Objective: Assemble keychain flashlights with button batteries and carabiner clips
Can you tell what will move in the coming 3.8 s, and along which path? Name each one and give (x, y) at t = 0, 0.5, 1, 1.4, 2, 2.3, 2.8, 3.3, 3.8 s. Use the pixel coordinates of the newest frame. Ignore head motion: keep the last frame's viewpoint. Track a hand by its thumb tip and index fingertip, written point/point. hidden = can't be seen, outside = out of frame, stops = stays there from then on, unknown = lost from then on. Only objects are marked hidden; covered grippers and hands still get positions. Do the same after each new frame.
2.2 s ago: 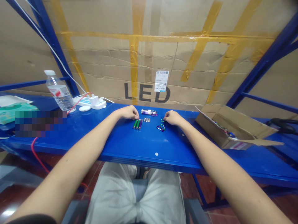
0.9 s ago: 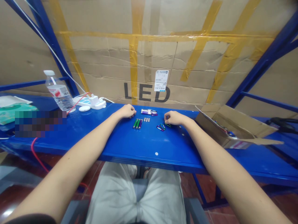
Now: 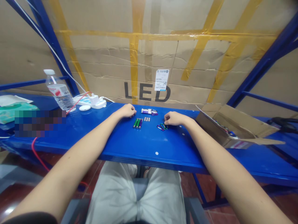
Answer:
purple flashlight body: (146, 113) (147, 112) (146, 112) (149, 107) (152, 110) stops
left hand: (137, 113)/(134, 115) (144, 111)/(147, 112) (145, 115)/(146, 115) (149, 109)/(151, 108) (154, 109)/(155, 110) (155, 111)/(156, 110) (154, 111)/(156, 110) (153, 111)/(154, 112) (154, 110)/(153, 114)
right hand: (166, 124)/(167, 124) (166, 117)/(165, 118) (166, 115)/(163, 116) (160, 111)/(158, 108) (155, 110)/(159, 114) (155, 112)/(158, 115) (155, 110)/(158, 114) (155, 112)/(159, 116) (157, 110)/(156, 115)

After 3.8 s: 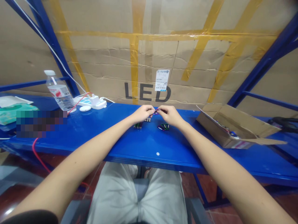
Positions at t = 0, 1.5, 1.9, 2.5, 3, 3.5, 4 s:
left hand: (155, 110)/(154, 114) (149, 114)/(148, 117) (149, 114)/(148, 116) (145, 115)/(146, 117) (141, 112)/(150, 115) (142, 114)/(150, 117) (142, 114)/(149, 118)

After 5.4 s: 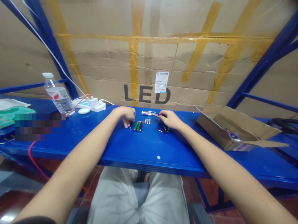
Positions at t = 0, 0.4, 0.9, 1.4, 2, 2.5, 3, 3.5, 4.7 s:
purple carabiner clip: (160, 116) (160, 115) (159, 115) (157, 113) (158, 113) (159, 114) (159, 116) (157, 117) (168, 119)
left hand: (132, 122)/(133, 123) (134, 123)/(136, 125) (143, 114)/(144, 113) (154, 113)/(154, 112) (156, 113)/(155, 113) (156, 113)/(156, 115) (156, 115)/(156, 117) (157, 113)/(157, 114) (132, 120)/(134, 121)
right hand: (160, 116)/(159, 119) (160, 117)/(159, 120) (158, 116)/(158, 120) (156, 113)/(159, 110) (156, 111)/(159, 112) (158, 113)/(159, 115) (159, 117)/(160, 117) (156, 117)/(158, 118) (169, 119)/(167, 120)

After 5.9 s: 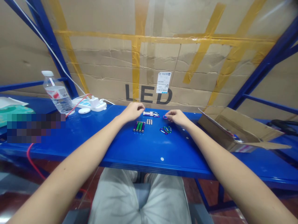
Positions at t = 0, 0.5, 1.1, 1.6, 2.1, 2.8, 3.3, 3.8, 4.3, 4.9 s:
purple carabiner clip: (165, 117) (168, 119) (176, 128) (173, 129) stops
blue flashlight body: (147, 114) (147, 114) (147, 114) (147, 114) (147, 114) (148, 114) (149, 109) (157, 111) (158, 113) (149, 116)
blue carabiner clip: (156, 116) (156, 116) (156, 116) (156, 116) (156, 116) (156, 116) (154, 111) (162, 111) (163, 112) (165, 112)
left hand: (143, 109)/(145, 110) (142, 110)/(144, 111) (140, 109)/(142, 110) (140, 109)/(142, 110) (140, 109)/(142, 111) (147, 115)/(149, 116) (150, 112)/(152, 111) (158, 113)/(159, 112) (159, 111)/(157, 116) (148, 115)/(149, 117)
right hand: (166, 116)/(164, 117) (170, 120)/(167, 118) (177, 127)/(176, 127) (175, 129)/(175, 129) (174, 129)/(174, 129) (170, 118)/(167, 120) (167, 114)/(163, 112) (161, 113)/(164, 116) (163, 113)/(163, 116) (164, 112)/(166, 118)

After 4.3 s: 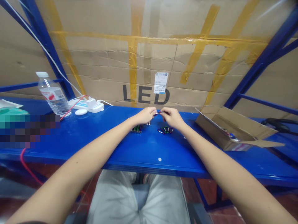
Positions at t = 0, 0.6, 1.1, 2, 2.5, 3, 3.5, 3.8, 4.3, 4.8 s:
blue flashlight body: (155, 113) (147, 116) (146, 117) (143, 113) stops
blue carabiner clip: (161, 112) (162, 113) (162, 113) (157, 118) (157, 117) hidden hidden hidden hidden hidden
left hand: (157, 111)/(155, 116) (146, 115)/(147, 118) (146, 115)/(146, 118) (142, 113)/(145, 115) (139, 115)/(148, 118) stops
right hand: (160, 113)/(161, 117) (162, 113)/(164, 118) (163, 114)/(159, 114) (156, 118)/(154, 120) (154, 118)/(155, 118) (154, 118)/(154, 120) (159, 120)/(154, 122) (157, 120)/(152, 121) (155, 120)/(149, 120) (155, 119)/(149, 119)

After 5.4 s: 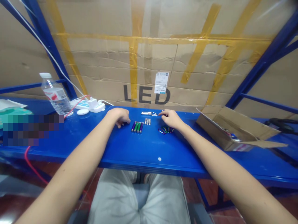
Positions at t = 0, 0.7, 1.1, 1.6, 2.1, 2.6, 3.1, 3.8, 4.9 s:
blue flashlight body: (125, 123) (129, 124) (131, 127) (131, 127) (131, 128) (131, 128) (131, 128) hidden hidden
left hand: (128, 123)/(127, 123) (131, 123)/(132, 122) (131, 124)/(132, 123) (132, 125)/(134, 124) (143, 111)/(146, 109) (155, 114)/(156, 113) (154, 110)/(154, 110) (156, 114)/(158, 114) (155, 114)/(158, 114)
right hand: (164, 116)/(158, 116) (164, 116)/(158, 116) (164, 117)/(158, 117) (164, 117)/(158, 118) (160, 118)/(159, 120) (156, 115)/(160, 110) (157, 109)/(158, 108) (155, 115)/(157, 117) (157, 114)/(157, 115)

